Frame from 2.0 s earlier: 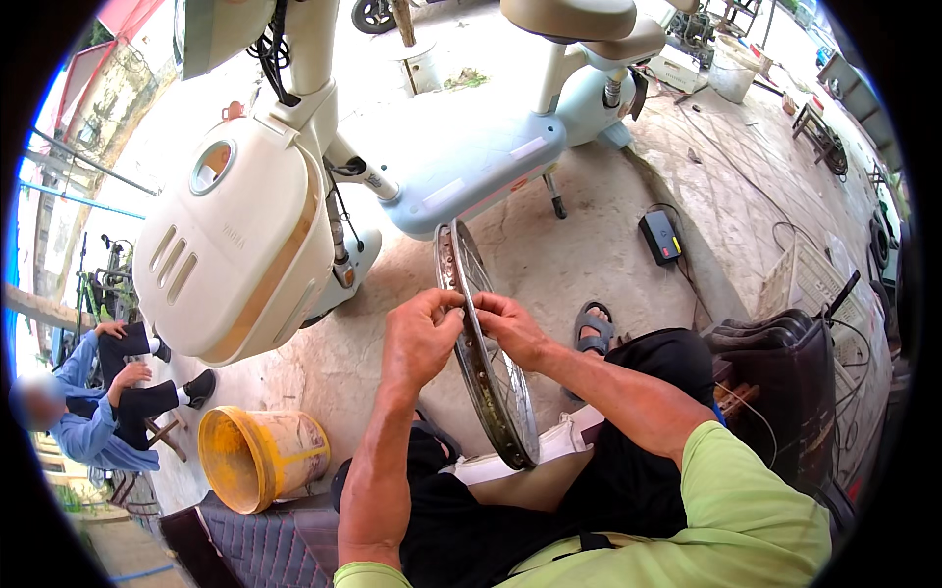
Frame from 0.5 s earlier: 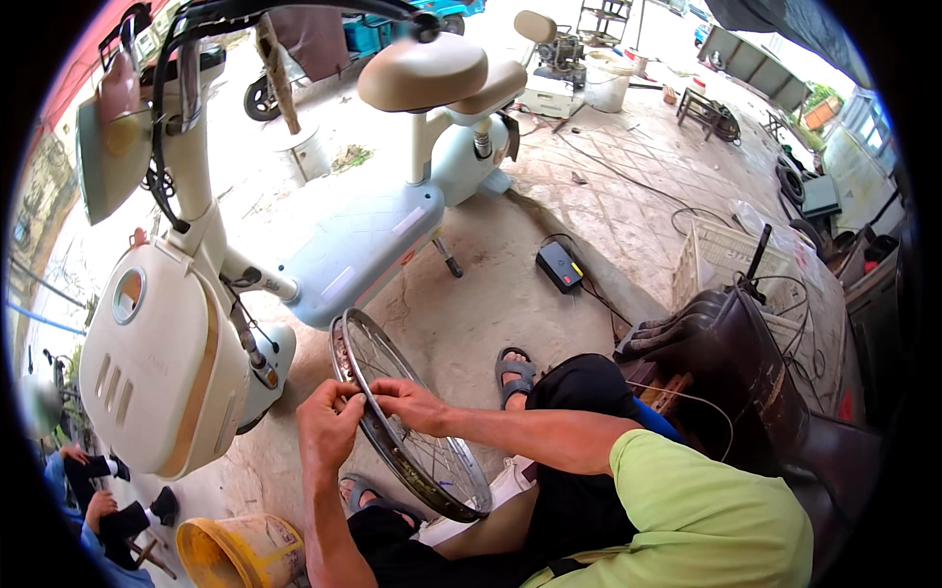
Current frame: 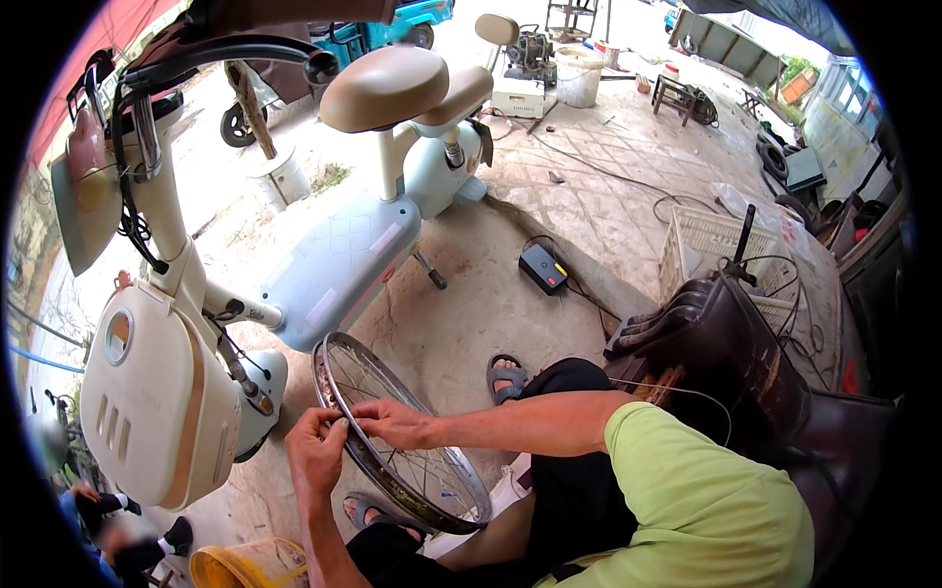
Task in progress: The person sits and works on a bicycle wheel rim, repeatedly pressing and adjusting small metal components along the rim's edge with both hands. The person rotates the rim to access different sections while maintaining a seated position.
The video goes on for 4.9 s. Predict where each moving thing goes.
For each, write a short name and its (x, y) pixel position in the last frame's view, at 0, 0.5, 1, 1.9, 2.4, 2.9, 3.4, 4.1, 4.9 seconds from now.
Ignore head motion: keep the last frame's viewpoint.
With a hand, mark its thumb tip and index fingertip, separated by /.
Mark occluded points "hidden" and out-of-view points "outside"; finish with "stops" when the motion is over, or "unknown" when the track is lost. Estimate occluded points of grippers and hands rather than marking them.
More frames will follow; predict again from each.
spoked metal bicycle wheel rim: (402, 434) (401, 433) (397, 436) (376, 445) stops
right hand: (350, 426)/(337, 427) (345, 426)/(339, 430) (346, 428)/(341, 429) (363, 422)/(356, 420) (368, 418)/(360, 414) stops

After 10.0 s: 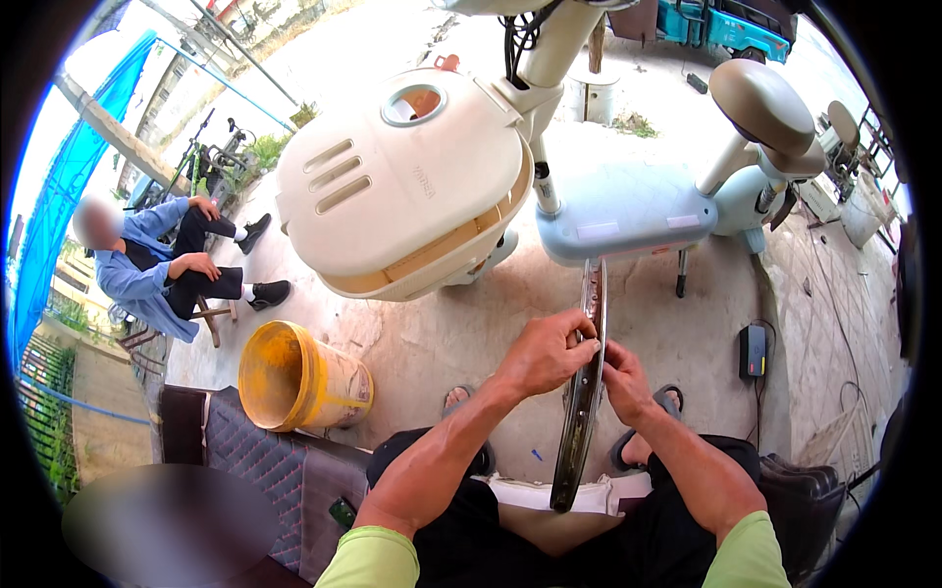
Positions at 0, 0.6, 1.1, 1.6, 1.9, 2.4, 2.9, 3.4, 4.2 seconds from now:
spoked metal bicycle wheel rim: (583, 385) (582, 386) (586, 382) (588, 384) (586, 383) (587, 385) (588, 385) (596, 370) (580, 370)
left hand: (594, 343)/(588, 337) (563, 306)/(568, 332) (590, 320)/(578, 336) (586, 333)/(580, 344) (583, 337)/(576, 351) (587, 339)/(580, 351) (595, 346)/(590, 360) (596, 374)/(590, 381) (565, 320)/(551, 333)
right hand: (588, 357)/(580, 347) (587, 356)/(580, 354) (595, 348)/(584, 343) (594, 322)/(591, 318) (591, 326)/(591, 321) (592, 325)/(592, 326) (586, 335)/(585, 334) (591, 367)/(593, 357) (574, 365)/(570, 349)

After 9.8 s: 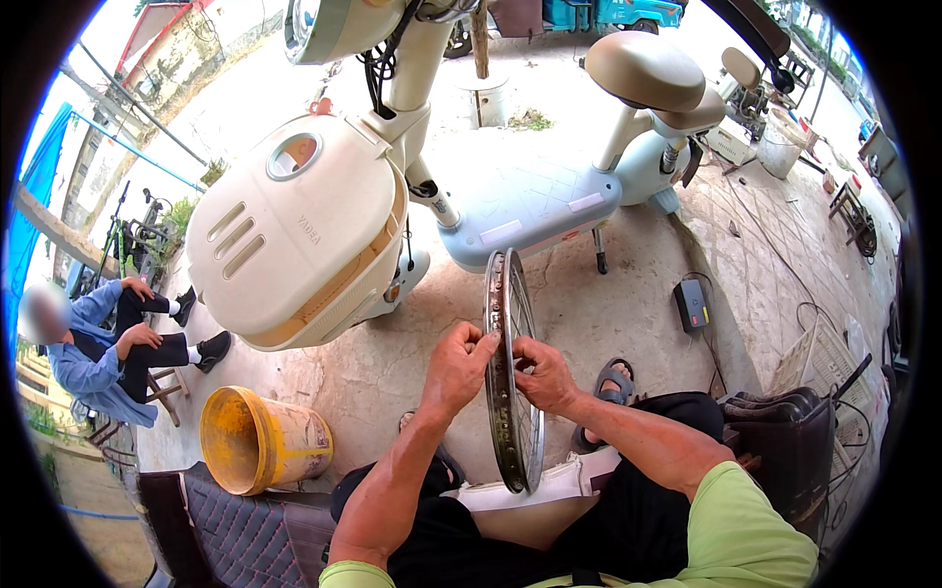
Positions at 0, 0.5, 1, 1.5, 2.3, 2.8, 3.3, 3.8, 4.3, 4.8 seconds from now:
left hand: (493, 334)/(486, 346) (493, 335)/(486, 346) (494, 335)/(485, 345) (493, 335)/(484, 345) (493, 334)/(484, 344) (492, 334)/(484, 345) (493, 333)/(485, 344) (495, 333)/(487, 346) (492, 334)/(487, 346) (505, 368)/(499, 354)
right hand: (504, 370)/(502, 356) (505, 370)/(501, 356) (504, 370)/(502, 357) (503, 370)/(500, 357) (504, 370)/(501, 358) (503, 371)/(501, 358) (506, 371)/(500, 356) (505, 370)/(504, 356) (509, 376)/(500, 360) (516, 384)/(507, 376)

